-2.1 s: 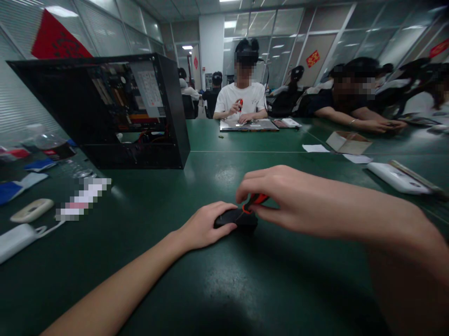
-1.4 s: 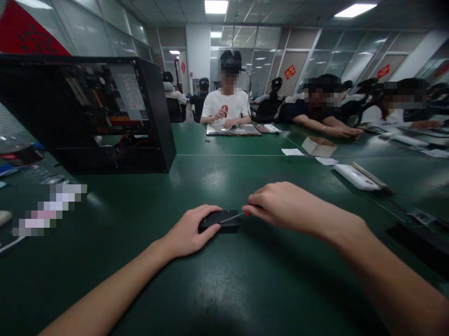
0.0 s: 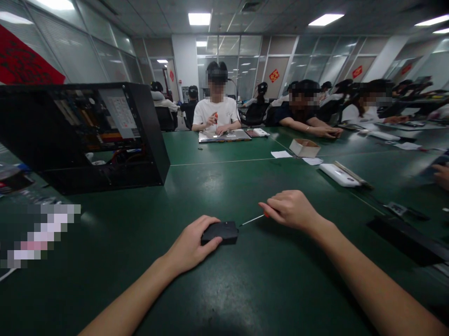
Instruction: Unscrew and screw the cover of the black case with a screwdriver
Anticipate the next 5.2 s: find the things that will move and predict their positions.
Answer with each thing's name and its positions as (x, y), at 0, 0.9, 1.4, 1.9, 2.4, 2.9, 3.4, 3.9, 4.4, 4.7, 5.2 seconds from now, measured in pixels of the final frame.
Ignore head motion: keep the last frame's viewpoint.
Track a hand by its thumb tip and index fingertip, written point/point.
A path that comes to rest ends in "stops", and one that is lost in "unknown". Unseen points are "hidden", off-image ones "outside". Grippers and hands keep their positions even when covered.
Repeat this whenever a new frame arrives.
orange and black screwdriver: (267, 215) (251, 229) (244, 229) (236, 224) (236, 221) (232, 223) stops
black case with green circuit board: (220, 236) (220, 241) (218, 240) (219, 236) (219, 237) (213, 237) (273, 179) (351, 196) (349, 201) stops
flat black case cover: (220, 230) (220, 234) (217, 229) (218, 229) (211, 223) (189, 207) (200, 201) (206, 207) (222, 223) (225, 220) (365, 186)
left hand: (220, 239)/(223, 225) (223, 243)/(224, 229) (221, 237)/(222, 225) (221, 238)/(221, 225) (215, 226)/(214, 215) (185, 198)/(198, 205) (199, 198)/(205, 206) (210, 210)/(211, 202) (224, 223)/(223, 217) (221, 216)/(224, 218) (218, 216)/(224, 217)
right hand: (261, 205)/(273, 215) (244, 218)/(253, 228) (238, 221)/(245, 231) (237, 227)/(236, 222) (238, 225)/(233, 220) (225, 240)/(220, 219) (275, 188)/(274, 174) (349, 199)/(359, 201) (236, 232)/(225, 214) (235, 228)/(224, 217) (358, 188)/(359, 185)

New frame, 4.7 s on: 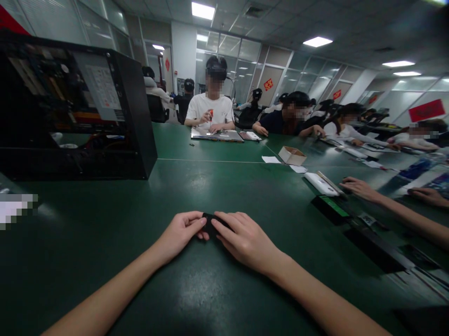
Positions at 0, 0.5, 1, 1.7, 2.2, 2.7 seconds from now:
flat black case cover: (213, 224) (343, 196) (330, 201) (329, 201) stops
right hand: (224, 233)/(213, 220) (337, 198)/(338, 195) (330, 203)/(329, 199) (329, 202)/(325, 200) (327, 207)/(325, 200) (318, 206)/(323, 201)

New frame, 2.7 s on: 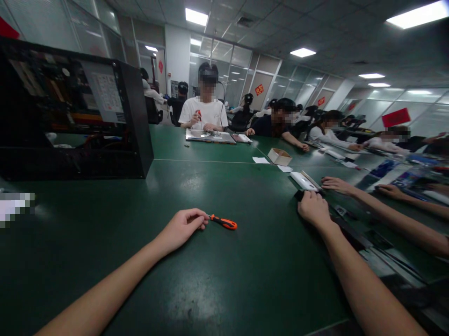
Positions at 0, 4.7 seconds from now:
left hand: (207, 218)/(210, 221) (210, 233)/(213, 220)
right hand: (301, 200)/(305, 196) (238, 222)/(229, 202)

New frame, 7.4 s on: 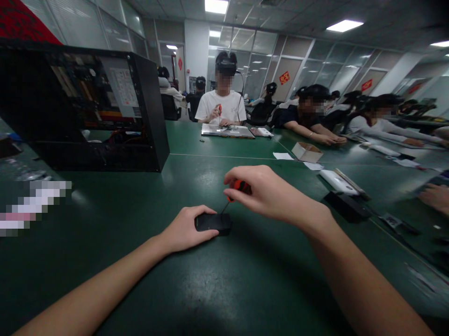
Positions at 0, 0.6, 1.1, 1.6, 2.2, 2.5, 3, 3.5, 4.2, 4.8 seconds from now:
orange and black screwdriver: (232, 196) (224, 204) (223, 210) (225, 209) (261, 211) (259, 212) (262, 209) (260, 210) (261, 211) (254, 213)
right hand: (231, 192)/(226, 189) (221, 201)/(217, 197) (220, 205)/(214, 204) (218, 203)/(225, 202) (263, 197)/(274, 211) (264, 198)/(275, 212) (265, 197)/(277, 210) (262, 198)/(275, 212) (263, 197)/(277, 212) (247, 200)/(258, 217)

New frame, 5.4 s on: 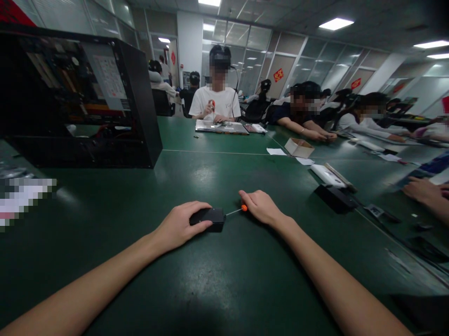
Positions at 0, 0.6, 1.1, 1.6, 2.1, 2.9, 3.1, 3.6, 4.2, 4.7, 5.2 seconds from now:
orange and black screwdriver: (246, 207) (239, 212) (232, 208) (226, 209) (227, 205) (224, 205) (223, 205) (218, 206) (235, 203) (223, 208) (223, 208)
black case with green circuit board: (207, 224) (206, 224) (207, 224) (206, 224) (206, 222) (208, 225) (207, 226) (207, 227) (206, 225) (206, 225) (229, 235)
flat black case cover: (207, 217) (207, 217) (206, 217) (205, 216) (206, 212) (207, 216) (206, 215) (205, 218) (203, 214) (175, 190) (183, 198)
left hand: (210, 222)/(212, 211) (210, 224)/(212, 211) (210, 223)/(212, 211) (209, 223)/(211, 211) (209, 224)/(209, 205) (209, 229)/(212, 210) (208, 228)/(212, 210) (209, 230)/(213, 209) (209, 223)/(211, 207) (184, 187)/(194, 190) (197, 201)/(196, 187)
right hand: (239, 192)/(246, 211) (232, 198)/(243, 215) (227, 207)/(236, 209) (226, 214)/(225, 209) (231, 208)/(224, 202) (230, 208)/(219, 202) (227, 211)/(217, 204) (224, 210)/(213, 203) (237, 207)/(232, 204) (221, 211)/(216, 203) (229, 245)/(225, 217)

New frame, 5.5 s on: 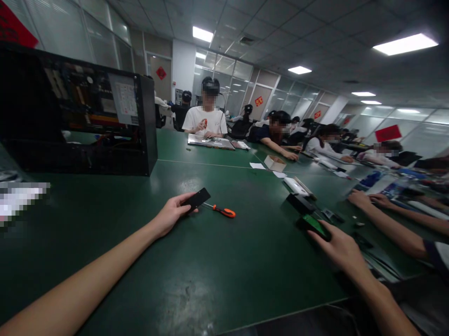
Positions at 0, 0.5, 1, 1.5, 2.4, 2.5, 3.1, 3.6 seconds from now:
black case with green circuit board: (300, 205) (300, 205) (300, 205) (300, 205) (300, 205) (300, 205) (277, 193) (206, 233)
flat black case cover: (302, 202) (302, 202) (302, 202) (302, 202) (302, 202) (302, 202) (279, 189) (207, 228)
black case with green circuit board: (315, 229) (324, 233) (324, 233) (324, 233) (321, 234) stops
flat black case cover: (195, 201) (206, 214) (234, 230) (327, 225) (322, 229) stops
left hand: (194, 208)/(198, 194) (200, 225)/(210, 204) (206, 233)/(215, 215) (208, 229)/(213, 220) (208, 229)/(214, 222) (207, 227)/(212, 220) (197, 203)/(200, 201) (206, 221)/(211, 215)
right hand: (309, 231)/(313, 222) (238, 232)/(232, 215) (242, 236)/(229, 228) (325, 227)/(321, 220) (315, 233)/(318, 222) (316, 231)/(320, 223) (280, 197)/(285, 196) (214, 217)/(216, 219)

